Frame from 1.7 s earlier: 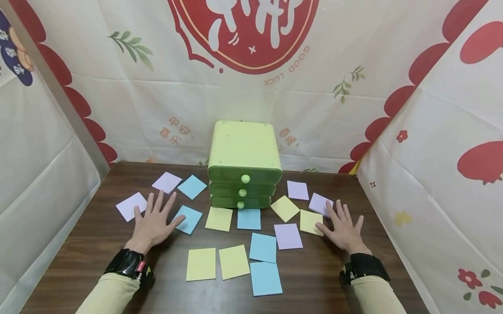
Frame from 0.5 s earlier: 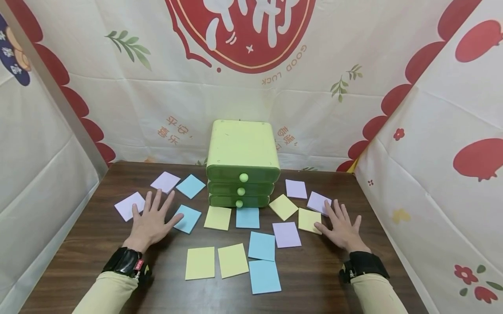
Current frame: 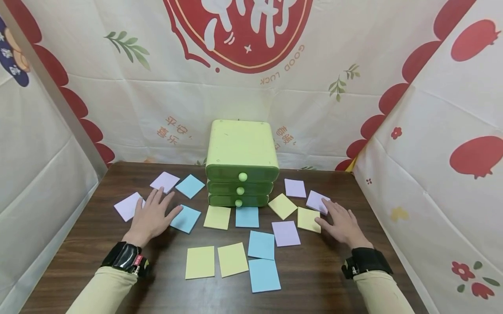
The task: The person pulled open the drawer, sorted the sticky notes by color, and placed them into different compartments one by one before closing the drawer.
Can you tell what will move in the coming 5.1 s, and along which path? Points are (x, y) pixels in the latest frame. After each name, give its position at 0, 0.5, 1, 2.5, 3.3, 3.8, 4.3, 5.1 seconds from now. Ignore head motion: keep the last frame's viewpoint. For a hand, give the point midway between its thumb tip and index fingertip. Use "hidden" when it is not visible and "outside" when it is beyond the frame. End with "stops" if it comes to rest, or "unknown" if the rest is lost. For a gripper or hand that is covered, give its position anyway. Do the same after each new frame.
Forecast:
green plastic drawer with knob: (242, 174) (242, 174) (242, 174) (242, 174) (242, 175) (243, 177) (243, 180) (245, 186)
left hand: (185, 199) (191, 194) (195, 184) (220, 169) (221, 169) stops
right hand: (327, 208) (321, 206) (308, 206) (251, 186) (252, 185) (252, 188) (252, 193) (255, 205)

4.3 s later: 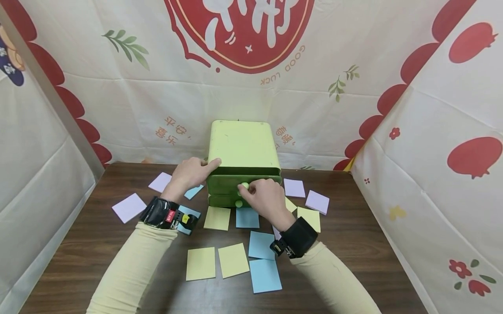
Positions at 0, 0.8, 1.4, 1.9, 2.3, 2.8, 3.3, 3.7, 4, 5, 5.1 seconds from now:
blue sticky note pad: (248, 218) (248, 218) (248, 218) (248, 218) (248, 218) (248, 218) (248, 217) (247, 223) (245, 228) stops
right hand: (254, 194) (256, 206) (258, 211) (263, 214) (270, 219) (261, 222) (252, 225) (252, 228) (251, 226) (252, 223) (251, 221)

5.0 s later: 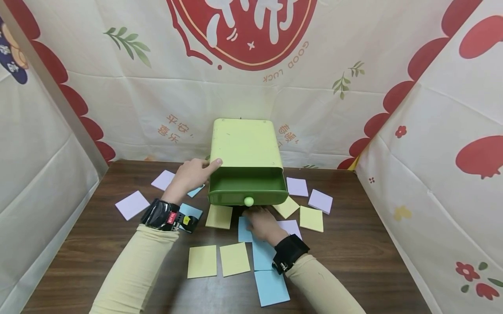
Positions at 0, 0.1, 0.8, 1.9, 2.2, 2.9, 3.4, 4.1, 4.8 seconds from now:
blue sticky note pad: (248, 229) (248, 229) (250, 230) (281, 228) (296, 220) (307, 199) (308, 182) (286, 171) (265, 179)
right hand: (253, 222) (253, 220) (253, 222) (287, 218) (302, 209) (315, 188) (317, 171) (294, 158) (271, 170)

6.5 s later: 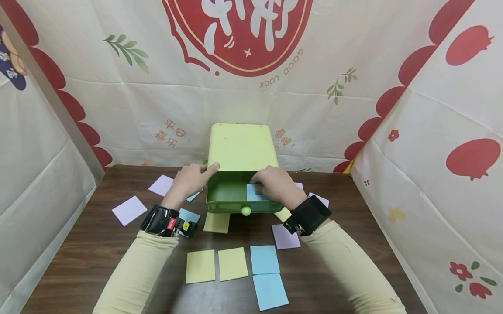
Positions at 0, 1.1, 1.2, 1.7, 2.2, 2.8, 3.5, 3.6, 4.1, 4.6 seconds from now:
left hand: (223, 171) (224, 170) (224, 171) (223, 169) (219, 164) (201, 203) (197, 219) stops
right hand: (261, 188) (263, 183) (264, 181) (281, 169) (285, 163) (283, 164) (279, 164) stops

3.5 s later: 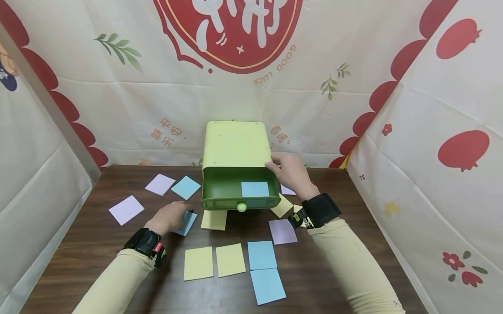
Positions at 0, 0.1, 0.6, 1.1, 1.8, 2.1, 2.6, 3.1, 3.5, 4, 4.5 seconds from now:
blue sticky note pad: (184, 223) (185, 223) (182, 223) (181, 222) (182, 219) (181, 214) (180, 197) (182, 184) (189, 174) (216, 173) (225, 186)
left hand: (194, 217) (194, 217) (193, 216) (194, 217) (194, 210) (196, 202) (194, 185) (196, 172) (202, 160) (227, 161) (239, 177)

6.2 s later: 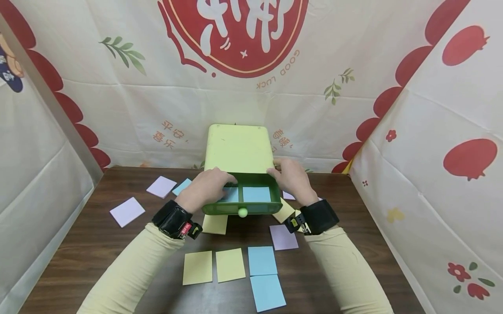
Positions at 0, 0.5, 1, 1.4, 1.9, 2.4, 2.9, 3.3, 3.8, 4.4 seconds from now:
blue sticky note pad: (182, 187) (182, 187) (182, 187) (182, 187) (182, 187) (182, 187) (191, 184) (193, 186) (199, 193) (200, 196)
left hand: (240, 188) (238, 190) (220, 179) (201, 177) (196, 189) (203, 200) (207, 203) (207, 203) (205, 197) (202, 202)

